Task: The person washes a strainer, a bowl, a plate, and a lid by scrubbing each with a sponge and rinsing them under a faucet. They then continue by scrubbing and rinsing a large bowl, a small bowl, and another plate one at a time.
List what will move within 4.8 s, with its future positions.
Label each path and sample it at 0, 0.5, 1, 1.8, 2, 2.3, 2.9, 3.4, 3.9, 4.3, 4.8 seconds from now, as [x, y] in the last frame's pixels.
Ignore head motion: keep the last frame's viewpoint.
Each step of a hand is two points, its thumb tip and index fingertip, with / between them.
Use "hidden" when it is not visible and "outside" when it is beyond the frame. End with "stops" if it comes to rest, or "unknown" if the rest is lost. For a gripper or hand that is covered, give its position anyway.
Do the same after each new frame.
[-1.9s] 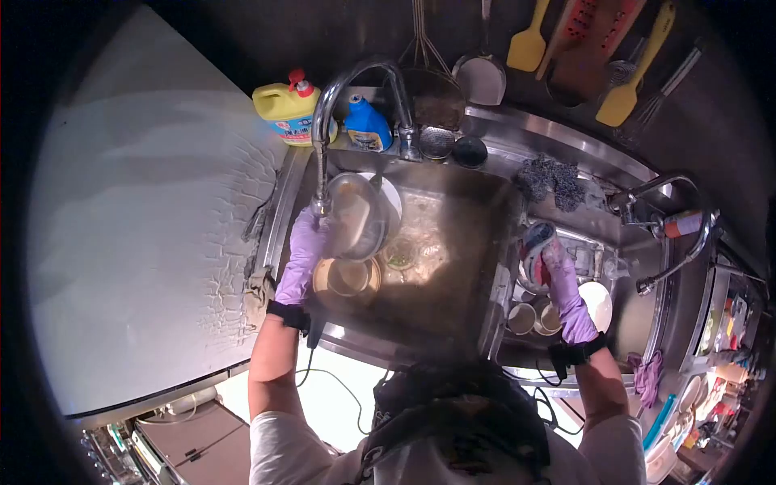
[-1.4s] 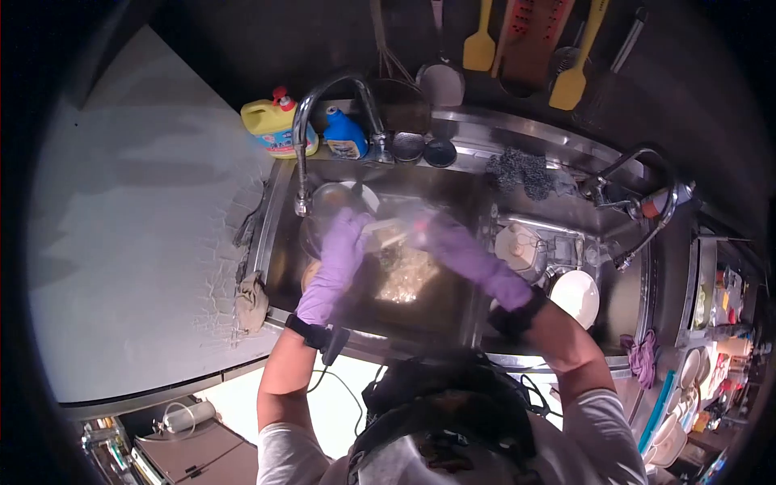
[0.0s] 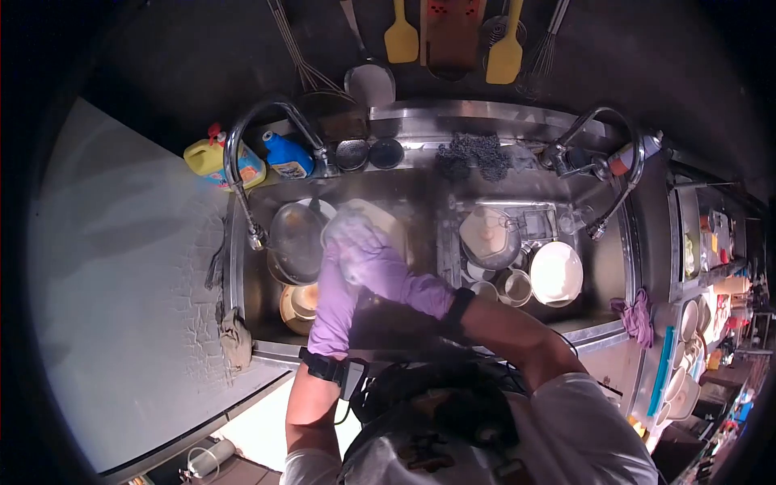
blue and pink mesh sponge: [349, 238] [385, 227] [361, 276] [419, 251] [471, 238] [526, 216] [481, 222] [476, 224] [474, 219] [448, 231] [393, 243]
square cream plate: [370, 236] [356, 239] [359, 258] [374, 235] [433, 232] [506, 217] [495, 221] [500, 243] stops
small cream bowl: [306, 299] [306, 299] [306, 299] [306, 299] [306, 299] [306, 299] [303, 295] [304, 295] [280, 238] [266, 242] [307, 254]
left hand: [332, 241]/[349, 232] [323, 243]/[329, 232] [321, 251]/[343, 244] [353, 238]/[362, 229] [391, 264]/[397, 254] [309, 290]/[313, 289] [311, 304]/[306, 298] [308, 302]/[309, 298] [283, 260]/[283, 255] [260, 253]/[262, 248] [297, 260]/[305, 249]
right hand: [348, 262]/[342, 238] [377, 238]/[372, 224] [379, 280]/[367, 267] [406, 258]/[404, 252] [460, 254]/[461, 239] [512, 227]/[515, 227] [474, 230]/[480, 224] [480, 234]/[479, 229] [479, 230]/[476, 212] [454, 244]/[451, 225] [398, 261]/[388, 234]

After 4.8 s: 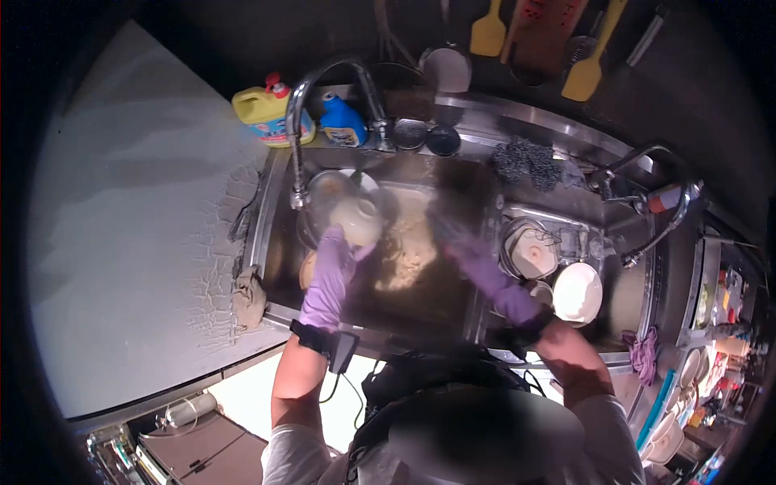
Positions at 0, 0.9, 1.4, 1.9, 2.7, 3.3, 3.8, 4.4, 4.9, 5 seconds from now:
blue and pink mesh sponge: [446, 230] hidden hidden [427, 279] [459, 261] [567, 291] hidden hidden [548, 271] [548, 263]
small cream bowl: [356, 223] [433, 222] [424, 271] [425, 268] [459, 247] [555, 308] [529, 313] [506, 317] stops
small cream bowl: [338, 268] [338, 268] [338, 268] [338, 268] [338, 268] [338, 268] [338, 268] [335, 269] [340, 225] [332, 207]
left hand: [340, 228]/[348, 218] [424, 258]/[431, 245] [408, 269]/[410, 266] [418, 248]/[425, 238] [448, 233]/[452, 229] [472, 263]/[475, 263] [317, 276]/[319, 273] [350, 279]/[350, 266] [332, 235]/[335, 229] [330, 228]/[332, 221]
right hand: [448, 249]/[443, 221] [445, 206]/[432, 192] [422, 293]/[426, 270] [428, 283]/[422, 275] [468, 274]/[456, 254] [554, 298]/[551, 283] [518, 323]/[521, 321] [525, 311]/[529, 309] [550, 274]/[547, 273] [549, 269]/[548, 270]

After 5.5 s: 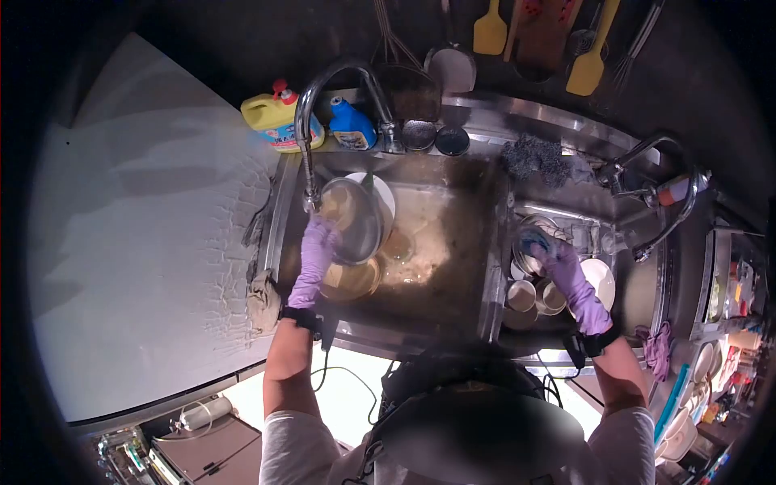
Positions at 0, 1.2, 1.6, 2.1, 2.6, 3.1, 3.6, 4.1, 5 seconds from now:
blue and pink mesh sponge: [533, 245] [470, 244] [412, 226] [431, 232] [450, 238] [440, 262] [471, 282] [542, 288] [472, 237]
small cream bowl: [336, 207] [331, 213] [408, 228] [452, 221] [440, 252] [458, 244] [492, 282] [547, 299] [486, 336]
left hand: [334, 234]/[335, 225] [313, 216]/[320, 205] [403, 239]/[412, 232] [447, 258]/[452, 248] [430, 257]/[435, 248] [434, 233]/[439, 225] [460, 253]/[472, 254] [514, 266]/[518, 271] [239, 198]/[249, 194]
right hand: [535, 250]/[532, 240] [472, 250]/[471, 234] [426, 248]/[426, 223] [453, 219]/[446, 209] [449, 254]/[445, 232] [447, 270]/[442, 263] [475, 296]/[461, 284] [547, 313]/[544, 298] [482, 228]/[462, 224]

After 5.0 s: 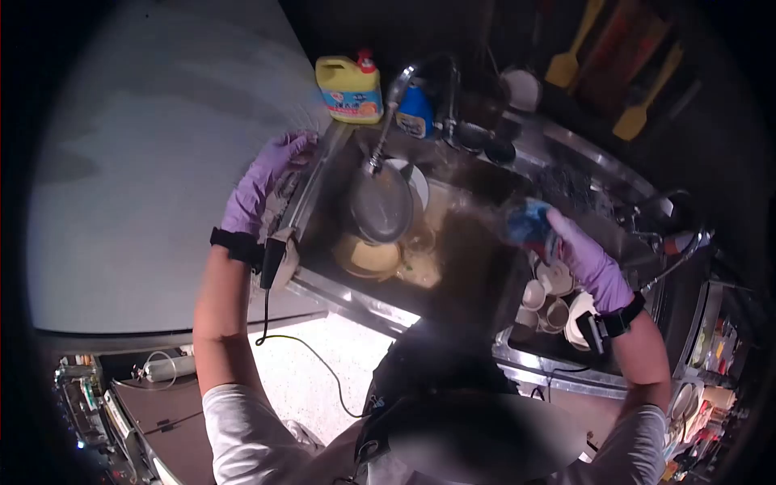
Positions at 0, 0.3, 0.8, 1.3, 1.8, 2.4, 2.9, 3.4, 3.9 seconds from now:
blue and pink mesh sponge: [531, 227] [440, 157] [358, 81] [365, 83] [366, 89] [370, 90] [442, 219] [510, 243] [519, 253]
oval metal plate: [382, 202] [382, 202] [382, 202] [382, 202] [382, 202] [382, 202] [382, 200] [387, 203] [402, 200]
left hand: [307, 138]/[315, 140] [308, 74]/[313, 72] [380, 32]/[379, 34] [385, 45]/[381, 62] [387, 38]/[378, 52] [384, 47]/[381, 44] [360, 224]/[358, 228] [369, 219]/[372, 222] [369, 209]/[375, 216]
right hand: [544, 219]/[522, 215] [440, 143]/[430, 137] [376, 70]/[367, 73] [382, 67]/[366, 72] [384, 67]/[362, 75] [377, 72]/[364, 77] [445, 210]/[436, 206] [522, 233]/[511, 230] [529, 243]/[520, 233]

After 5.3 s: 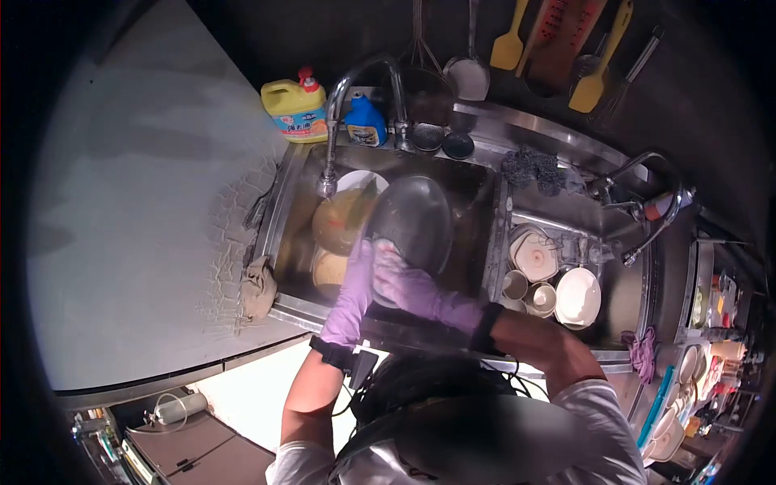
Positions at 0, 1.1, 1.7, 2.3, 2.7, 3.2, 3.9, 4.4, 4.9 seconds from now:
blue and pink mesh sponge: [386, 264] [442, 192] [450, 219] [457, 240] [462, 255] [462, 207] [547, 309] [553, 273] [534, 268]
oval metal plate: [410, 236] [430, 243] [420, 262] [425, 253] [423, 246] [433, 243] [553, 252] [543, 246] [539, 235]
left hand: [367, 243]/[368, 231] [389, 238]/[385, 225] [382, 249]/[380, 235] [398, 280]/[386, 235] [410, 276]/[406, 260] [374, 241]/[397, 232] [530, 307]/[538, 293] [365, 265]/[368, 259] [338, 258]/[342, 257]
right hand: [386, 281]/[378, 265] [436, 211]/[426, 195] [454, 247]/[444, 226] [446, 258]/[443, 258] [460, 226]/[452, 233] [449, 219]/[453, 191] [568, 278]/[553, 273] [554, 256]/[551, 258] [539, 253]/[534, 252]

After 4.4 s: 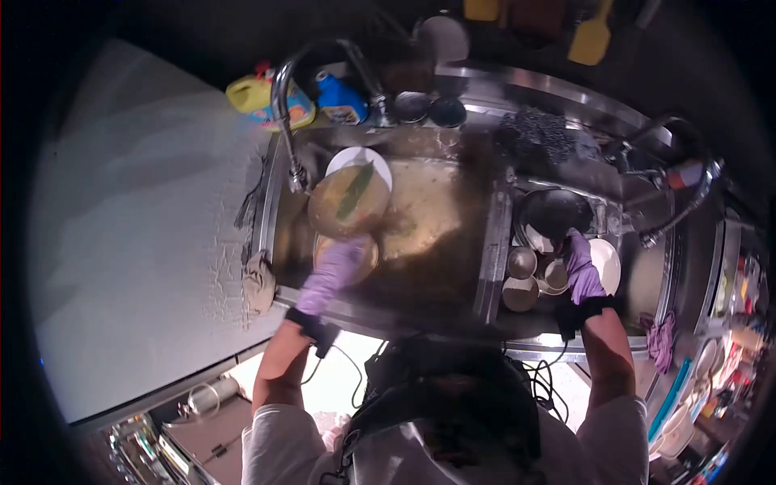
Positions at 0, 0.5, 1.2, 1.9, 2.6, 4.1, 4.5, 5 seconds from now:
blue and pink mesh sponge: [565, 249] [544, 243] [532, 233] [545, 242] [542, 244] [493, 250] [514, 191] [473, 244]
large round brown plate: [348, 202] [348, 202] [342, 207] [346, 206] [341, 191] [507, 219] [501, 226] [509, 230]
left hand: [357, 252]/[361, 245] [333, 244]/[338, 242] [326, 233]/[333, 236] [326, 238]/[329, 228] [321, 229]/[325, 219] [448, 228]/[450, 216] [454, 245]/[450, 217] [463, 256]/[464, 216]
right hand: [567, 229]/[564, 232] [549, 226]/[544, 225] [542, 215]/[532, 218] [556, 224]/[547, 223] [557, 226]/[546, 224] [500, 274]/[492, 249] [518, 212]/[496, 192] [479, 283]/[475, 255]

